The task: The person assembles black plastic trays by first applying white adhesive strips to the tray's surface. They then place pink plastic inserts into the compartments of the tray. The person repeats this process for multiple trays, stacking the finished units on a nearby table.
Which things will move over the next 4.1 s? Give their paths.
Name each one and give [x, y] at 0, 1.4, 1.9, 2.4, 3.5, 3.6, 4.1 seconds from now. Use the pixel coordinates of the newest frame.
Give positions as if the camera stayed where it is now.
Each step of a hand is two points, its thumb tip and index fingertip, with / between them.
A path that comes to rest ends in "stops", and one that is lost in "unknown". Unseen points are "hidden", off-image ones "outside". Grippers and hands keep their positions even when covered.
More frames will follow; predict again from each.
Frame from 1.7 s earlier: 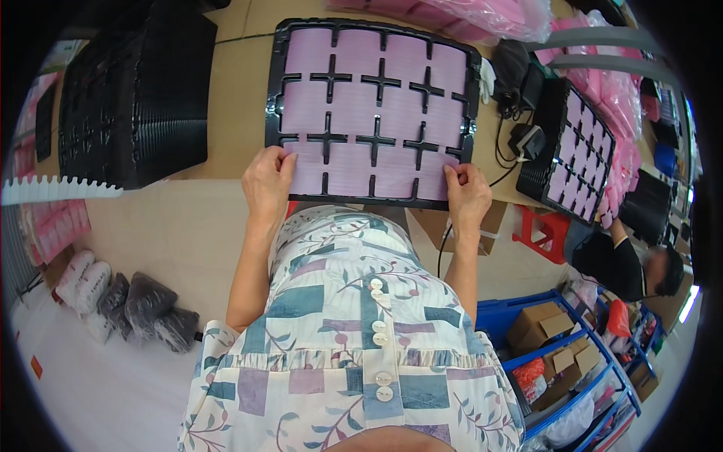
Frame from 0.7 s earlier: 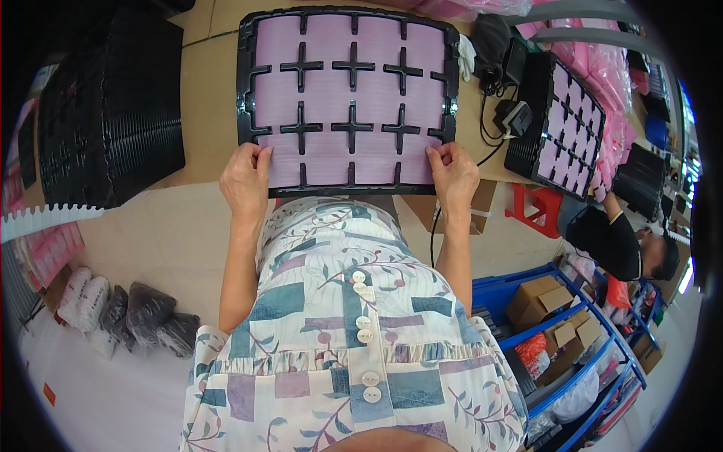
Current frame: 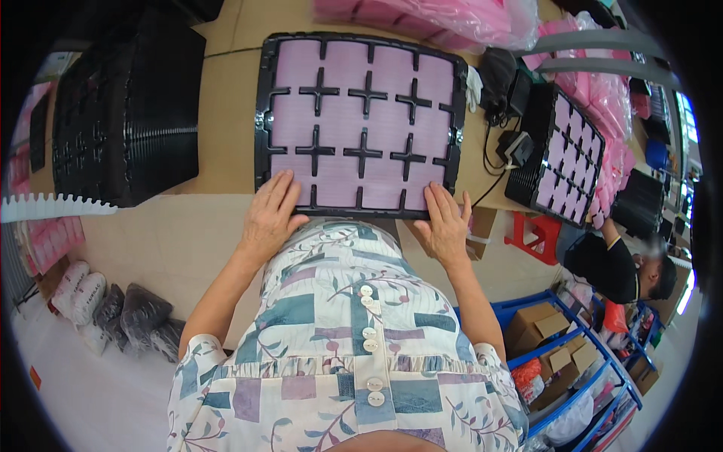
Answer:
left hand: [305, 216]/[298, 183] [310, 81]/[305, 62] [300, 75]/[302, 58] [295, 176]/[252, 132] [293, 174]/[252, 139] [294, 167]/[253, 135] [317, 85]/[294, 53]
right hand: [414, 221]/[431, 188] [430, 95]/[438, 77] [434, 90]/[446, 70] [435, 175]/[460, 155] [442, 176]/[454, 162] [451, 171]/[458, 163] [437, 170]/[460, 152]

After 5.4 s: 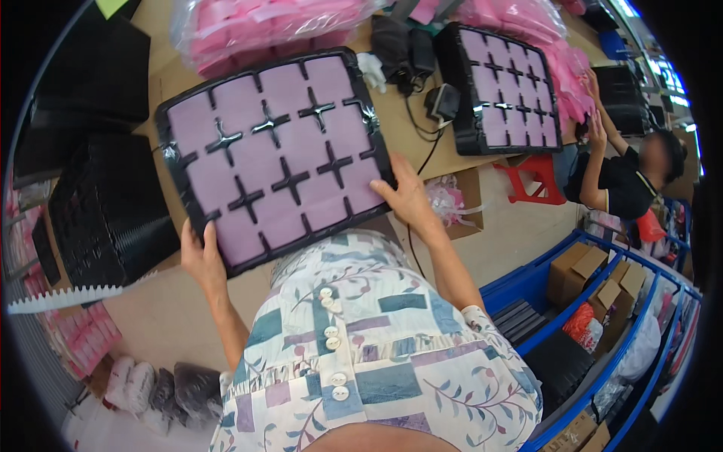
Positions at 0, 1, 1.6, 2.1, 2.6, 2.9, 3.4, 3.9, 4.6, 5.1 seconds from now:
black plastic tray: [277, 155] [492, 95] [498, 90] stops
pink slotted insert sheet: [277, 155] [494, 95] [500, 90] stops
long strip of white adhesive tabs: [66, 298] [66, 298] [66, 298] [66, 298] [66, 298] [75, 302] [88, 328] [90, 278] [108, 290] [112, 309]
left hand: [208, 224]/[196, 215] [456, 118]/[441, 82] [462, 120]/[445, 86] [459, 120]/[442, 87] [181, 254]/[168, 253] [122, 290]/[108, 297] [125, 282]/[126, 270] [204, 239]/[206, 237] [218, 233]/[221, 231] [187, 300]/[185, 292]
right hand: [376, 182]/[389, 150] [544, 120]/[548, 116] [547, 121]/[550, 119] [545, 123]/[548, 119] [486, 85]/[478, 81] [271, 213]/[267, 214] [217, 286]/[198, 271] [223, 224]/[220, 226] [233, 246]/[236, 247] [237, 237]/[240, 232]

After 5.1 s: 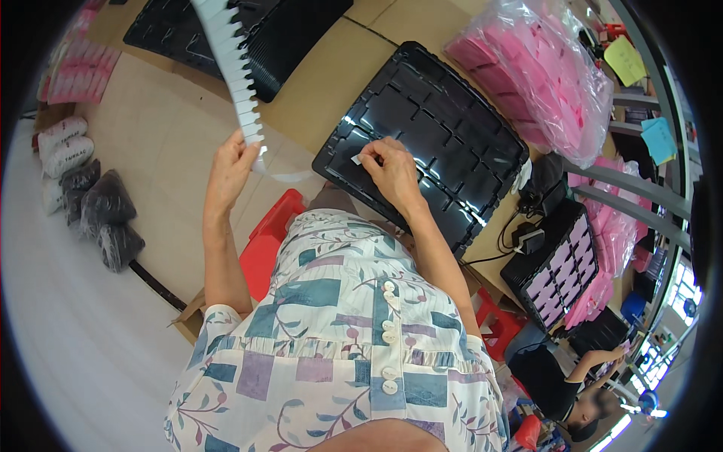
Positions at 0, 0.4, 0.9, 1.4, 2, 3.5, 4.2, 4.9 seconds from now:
long strip of white adhesive tabs: [233, 62] [274, 59] [300, 47] [293, 49] [304, 33] [256, 10] [253, 2] [273, 11]
small white adhesive tab: [357, 159] [350, 162] [351, 165] [382, 148] hidden hidden hidden hidden
left hand: [257, 144]/[261, 136] [308, 130]/[316, 123] [330, 119]/[337, 116] [326, 110]/[334, 106] [351, 119]/[354, 118] [356, 115]/[359, 120] [354, 106]/[361, 111] [362, 95]/[369, 97]
right hand: [363, 158]/[367, 158] [355, 159]/[362, 157] [361, 164]/[363, 161] [388, 147]/[386, 150] [359, 131]/[363, 132] [418, 72]/[423, 71] [447, 102]/[446, 104] [377, 111]/[379, 111]

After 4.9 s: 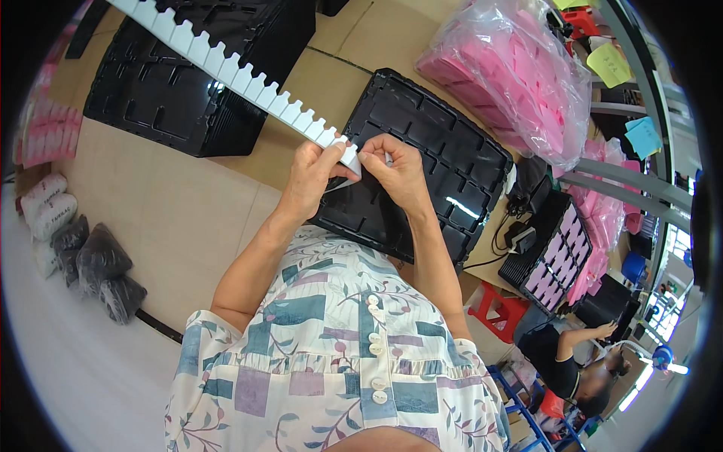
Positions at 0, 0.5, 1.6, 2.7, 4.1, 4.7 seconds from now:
long strip of white adhesive tabs: [237, 77] [298, 74] [252, 114] [292, 105] [239, 128] [271, 132]
small white adhesive tab: hidden [355, 157] [485, 160] [471, 204] hidden hidden
left hand: [346, 145]/[352, 144] [348, 138]/[356, 143] [349, 184]/[346, 190] [368, 188]/[369, 182] [315, 181]/[316, 188] [330, 178]/[331, 187]
right hand: [362, 156]/[364, 153] [359, 172]/[364, 172] [489, 161]/[492, 161] [473, 201]/[474, 204] [459, 248]/[459, 244] [447, 247]/[451, 247]

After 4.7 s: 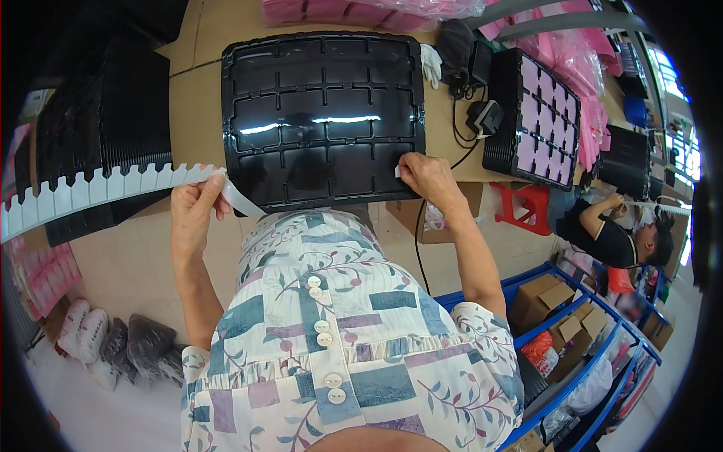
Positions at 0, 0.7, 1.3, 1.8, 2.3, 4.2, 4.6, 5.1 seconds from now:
pink slotted insert sheet: hidden hidden hidden hidden hidden outside [367, 27] [339, 53]
long strip of white adhesive tabs: [111, 188] [101, 201] [77, 200] stops
small white adhesive tab: [398, 172] [398, 172] [398, 172] [417, 170] hidden hidden hidden hidden
left hand: [218, 173]/[227, 179] [185, 186]/[193, 182] [234, 224]/[229, 228] [265, 215]/[257, 206] [277, 151]/[273, 141] [288, 34]/[300, 34] [270, 80]/[281, 74] [257, 115]/[266, 111]
right hand: [403, 167]/[408, 164] [399, 177]/[403, 175] [402, 172]/[405, 165] [424, 168]/[428, 173] [474, 218]/[477, 221] [454, 43]/[430, 36] [426, 85]/[423, 65] [423, 101]/[421, 96]

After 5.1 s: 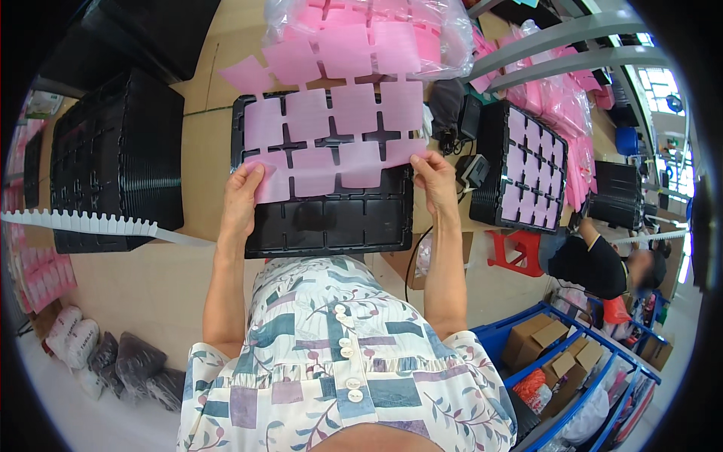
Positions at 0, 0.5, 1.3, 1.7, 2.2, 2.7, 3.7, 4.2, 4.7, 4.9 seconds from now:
pink slotted insert sheet: [337, 113] [329, 153] [324, 171] stops
left hand: [262, 167]/[269, 164] [256, 205]/[253, 208] [253, 224]/[241, 207] [255, 222]/[242, 206] [254, 224]/[242, 209] [255, 225]/[244, 211] [256, 223]/[250, 215] [260, 240]/[264, 231] [285, 252]/[273, 223] [287, 201]/[278, 171]
right hand: [412, 159]/[411, 154] [404, 199]/[409, 204] [397, 216]/[407, 214] [399, 213]/[409, 212] [399, 212]/[408, 214] [400, 215]/[407, 212] [399, 216]/[408, 214] [392, 228]/[391, 223] [375, 246]/[385, 217] [375, 208]/[385, 182]

